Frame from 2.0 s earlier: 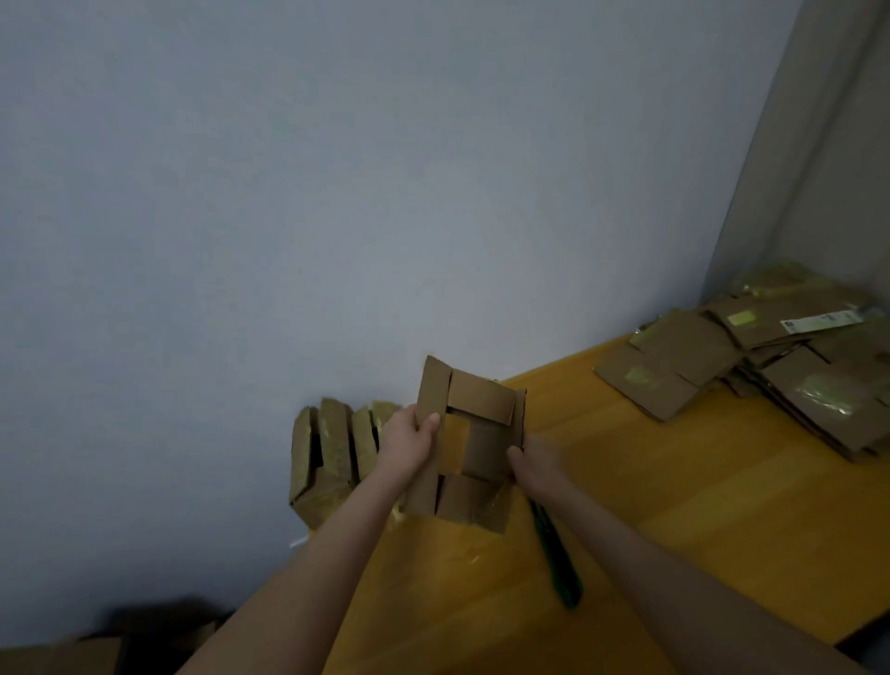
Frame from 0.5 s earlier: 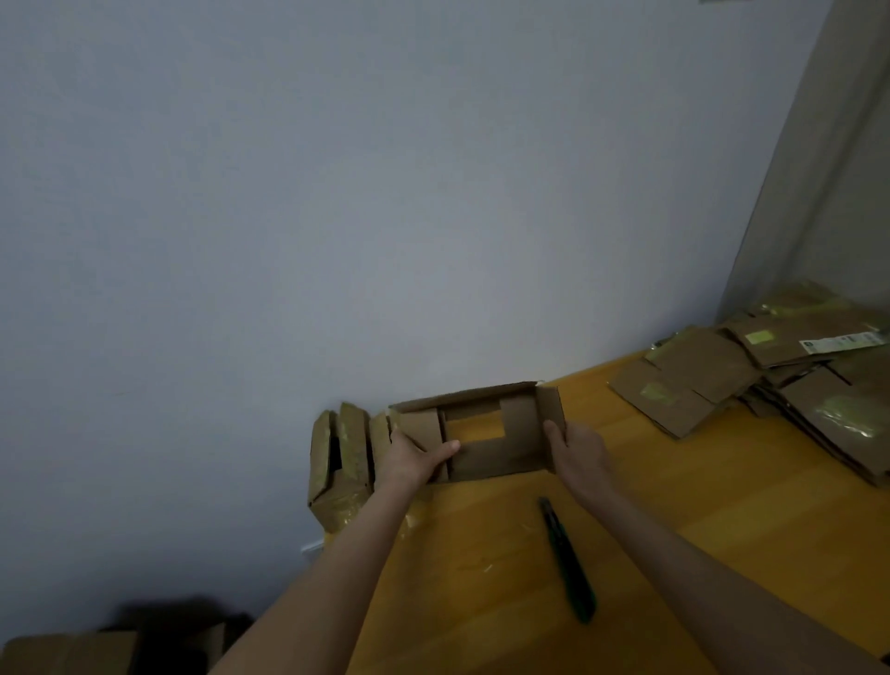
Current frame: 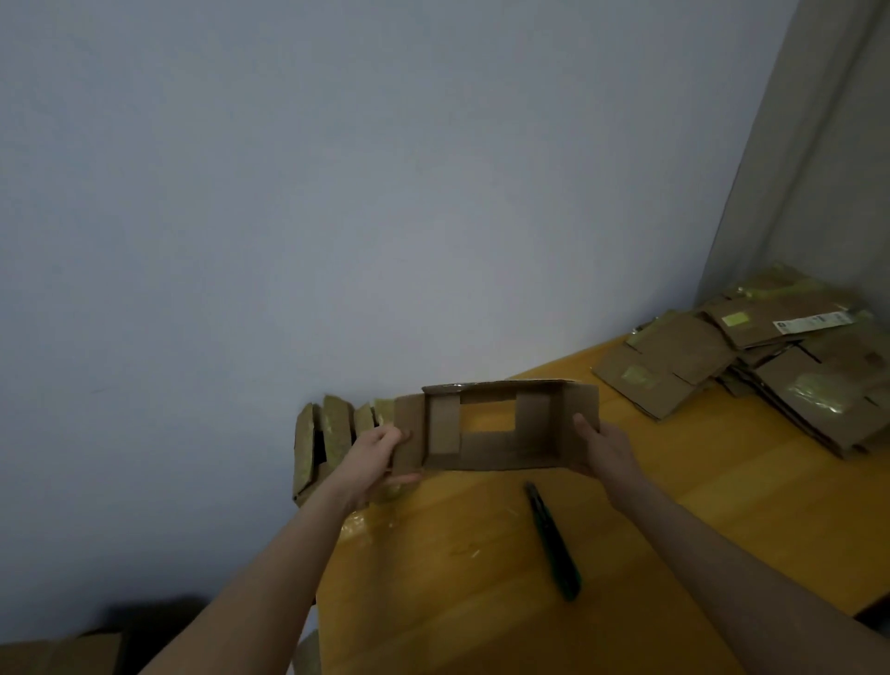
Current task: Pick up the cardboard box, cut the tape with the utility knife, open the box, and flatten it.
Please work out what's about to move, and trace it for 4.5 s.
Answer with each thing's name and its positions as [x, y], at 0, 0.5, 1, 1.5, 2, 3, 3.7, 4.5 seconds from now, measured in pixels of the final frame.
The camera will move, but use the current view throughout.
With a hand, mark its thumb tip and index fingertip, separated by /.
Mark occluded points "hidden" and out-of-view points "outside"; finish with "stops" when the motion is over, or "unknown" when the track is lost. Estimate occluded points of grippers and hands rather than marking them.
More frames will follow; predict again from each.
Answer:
brown cardboard box with yellow tape patch and white label: [495, 426] [497, 456] [486, 451] [513, 444] [483, 450] [506, 442] [490, 475] [505, 461]
left hand: [407, 431]/[417, 441] [428, 436]/[433, 443] [426, 432]/[427, 418] [443, 449]/[462, 451] [447, 444]/[416, 450] [424, 485]/[409, 491] [408, 481]/[409, 503] [441, 505]/[439, 508]
right hand: [575, 416]/[569, 422] [564, 454]/[559, 440] [561, 453]/[546, 427] [539, 454]/[555, 450] [556, 439]/[542, 448] [578, 430]/[555, 426] [538, 455]/[540, 467] [550, 478]/[540, 458]

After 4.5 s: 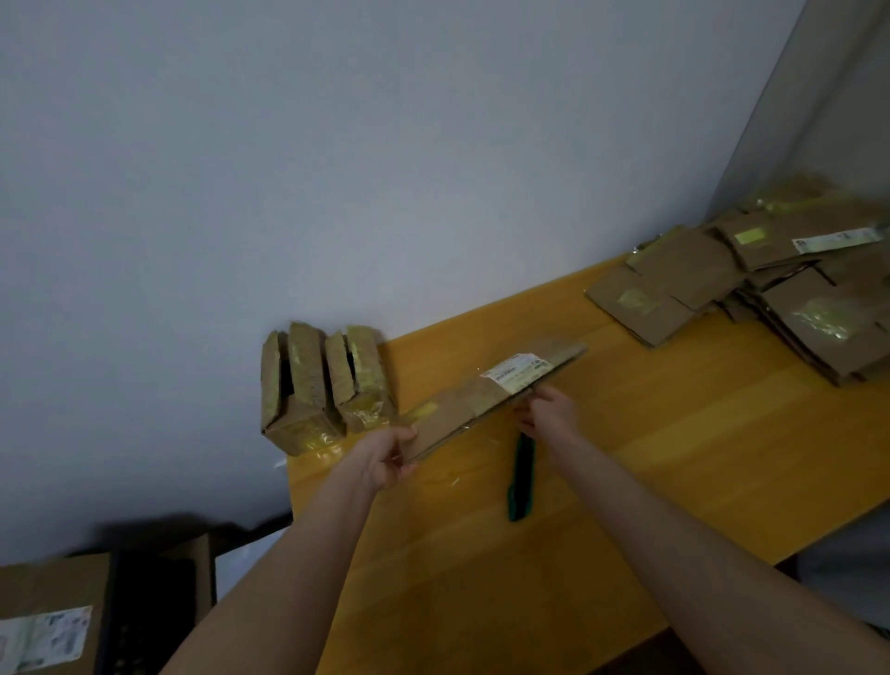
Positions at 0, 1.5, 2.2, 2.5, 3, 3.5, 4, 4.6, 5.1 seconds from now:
brown cardboard box with yellow tape patch and white label: [487, 392] [465, 496] [462, 493] [461, 491] [474, 423] [615, 377] [660, 310] [663, 271] [661, 266]
left hand: [417, 437]/[415, 441] [449, 482]/[437, 447] [417, 493]/[395, 455] [393, 503]/[369, 503] [377, 420]/[381, 418] [563, 368]/[549, 372] [651, 303]/[621, 306] [642, 274]/[634, 288] [633, 322]/[623, 345]
right hand: [534, 409]/[525, 388] [456, 476]/[463, 438] [477, 480]/[470, 441] [494, 523]/[487, 477] [544, 447]/[588, 419] [767, 377]/[773, 348] [800, 285]/[814, 250] [702, 279]/[697, 252] [685, 327]/[669, 312]

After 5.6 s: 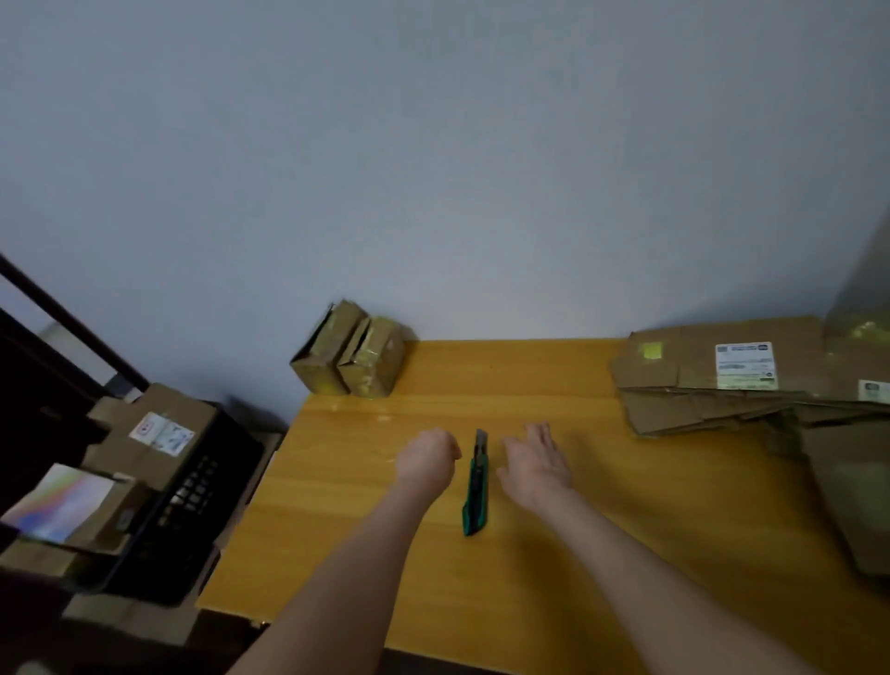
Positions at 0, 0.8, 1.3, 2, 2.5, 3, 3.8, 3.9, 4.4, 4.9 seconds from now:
small cardboard box covered in yellow tape: [374, 356] [376, 352] [383, 358] [412, 384] [405, 418] [385, 423] [375, 421] stops
green and black utility knife: [477, 484] [477, 484] [477, 484] [477, 484] [477, 484] [480, 463] [413, 456] [410, 452] [399, 465] [391, 481]
left hand: [446, 450]/[453, 457] [323, 367]/[331, 349] [352, 358]/[349, 342] [359, 353]/[365, 366] [385, 395]/[373, 388] [353, 441]/[368, 382] [346, 434]/[373, 386] stops
right hand: [503, 458]/[506, 433] [349, 371]/[372, 341] [358, 384]/[366, 360] [385, 393]/[402, 393] [382, 427]/[398, 402] [441, 475]/[470, 453] [389, 444]/[409, 430] [385, 446]/[407, 425] [375, 454]/[394, 431] [366, 464]/[381, 446]

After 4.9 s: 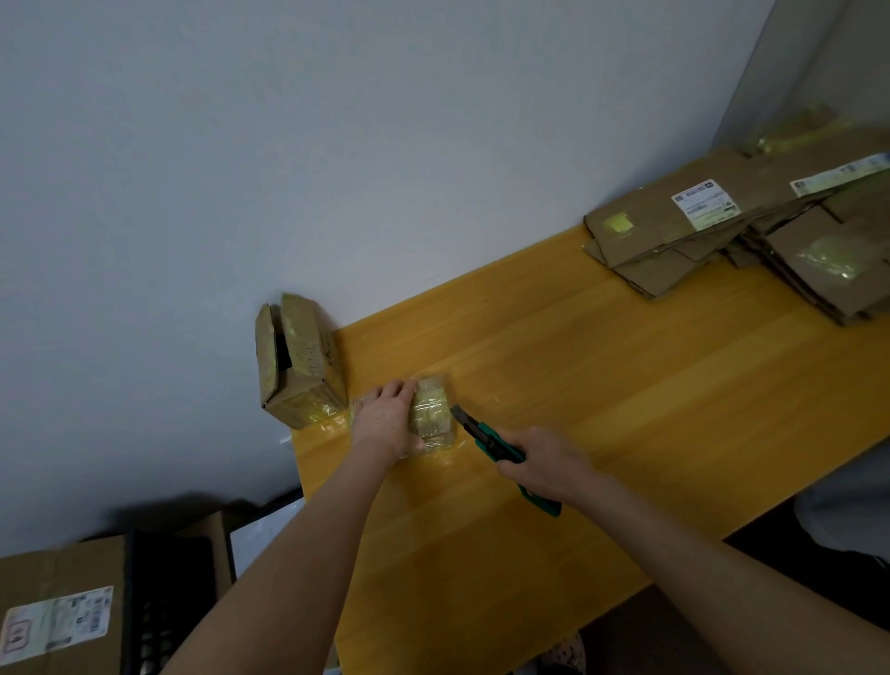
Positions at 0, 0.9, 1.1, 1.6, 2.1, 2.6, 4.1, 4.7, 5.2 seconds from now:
small cardboard box covered in yellow tape: [405, 416] [426, 408] [422, 406] [429, 406] [428, 410] [436, 413] [424, 422] [425, 423] [428, 435]
green and black utility knife: [506, 458] [449, 386] [440, 383] [465, 427] [453, 438] [478, 489] [540, 446] [554, 463] [579, 460]
left hand: [421, 442]/[411, 374] [414, 385]/[390, 372] [415, 381]/[389, 350] [416, 384]/[391, 350] [419, 392]/[401, 367] [414, 389]/[400, 371] [450, 446]/[446, 376] [454, 447]/[447, 378] [466, 431]/[425, 383]
right hand: [496, 454]/[485, 427] [449, 384]/[445, 388] [442, 382]/[442, 390] [467, 420]/[470, 376] [461, 428]/[454, 410] [480, 468]/[473, 440] [518, 445]/[510, 415] [514, 463]/[498, 438] [534, 445]/[526, 429]

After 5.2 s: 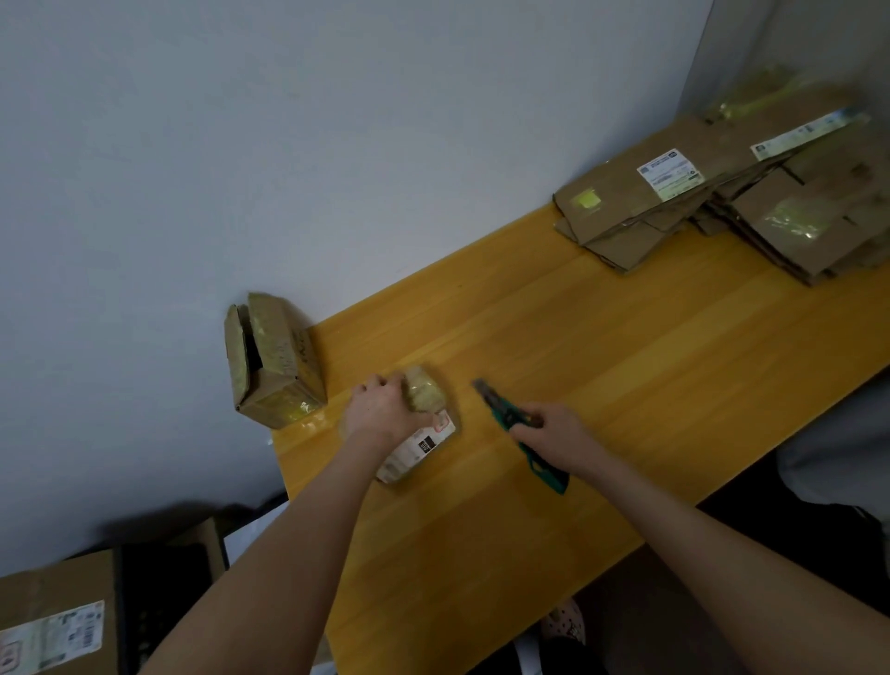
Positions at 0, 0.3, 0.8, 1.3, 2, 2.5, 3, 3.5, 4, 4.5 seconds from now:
small cardboard box covered in yellow tape: [405, 425] [417, 438] [419, 448] [415, 447] [419, 445] [436, 404] [430, 346] [423, 337] [427, 371] [399, 362]
green and black utility knife: [521, 434] [502, 413] [491, 438] stops
left hand: [442, 417]/[399, 373] [423, 427]/[389, 380] [424, 433]/[383, 405] [401, 433]/[385, 412] [383, 437]/[390, 439] [397, 401]/[407, 405] [377, 351]/[377, 353] [351, 324]/[367, 342] [384, 320]/[391, 323] [391, 358]/[355, 351]
right hand: [509, 426]/[502, 411] [497, 418]/[509, 386] [423, 427]/[433, 447] [428, 427]/[440, 448] [438, 428]/[443, 437] [425, 399]/[461, 385] [454, 341]/[451, 336] [460, 340]/[474, 331] [457, 331]/[457, 334] [453, 320]/[456, 348]

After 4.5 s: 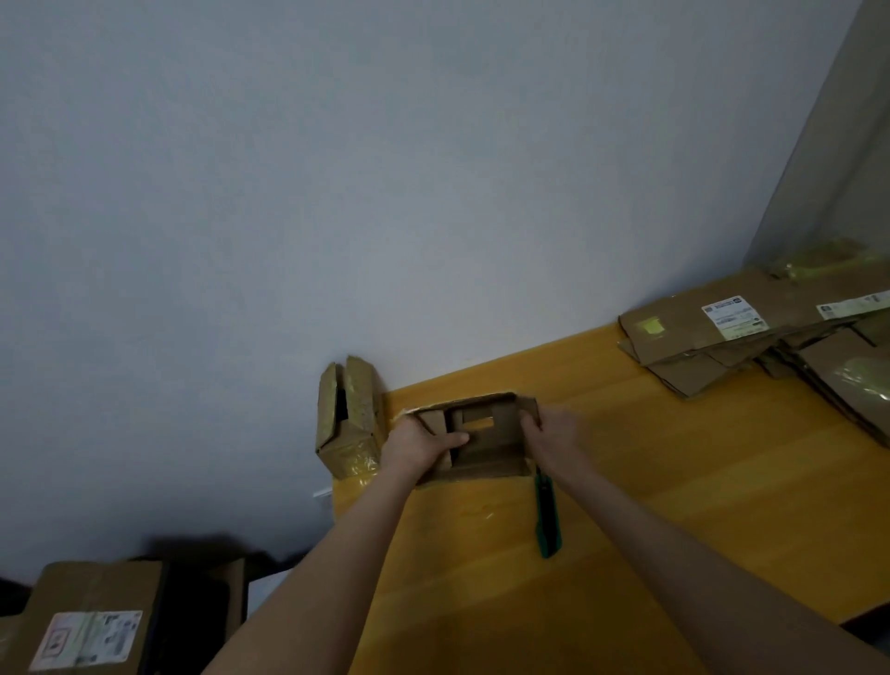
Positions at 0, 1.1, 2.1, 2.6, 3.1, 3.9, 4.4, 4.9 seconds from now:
small cardboard box covered in yellow tape: [470, 437] [500, 455] [503, 444] [503, 442] [488, 437] [463, 480] [443, 548] [441, 554]
left hand: [464, 433]/[431, 421] [459, 464]/[462, 393] [456, 453]/[482, 437] [443, 412]/[447, 400] [465, 439]/[444, 447] [421, 482]/[396, 484] [401, 535]/[378, 504] [440, 549]/[428, 518]
right hand: [524, 410]/[523, 435] [552, 423]/[547, 420] [531, 452]/[535, 452] [559, 437]/[547, 439] [541, 438]/[533, 452] [518, 485]/[523, 470] [452, 534]/[457, 484] [443, 539]/[452, 514]

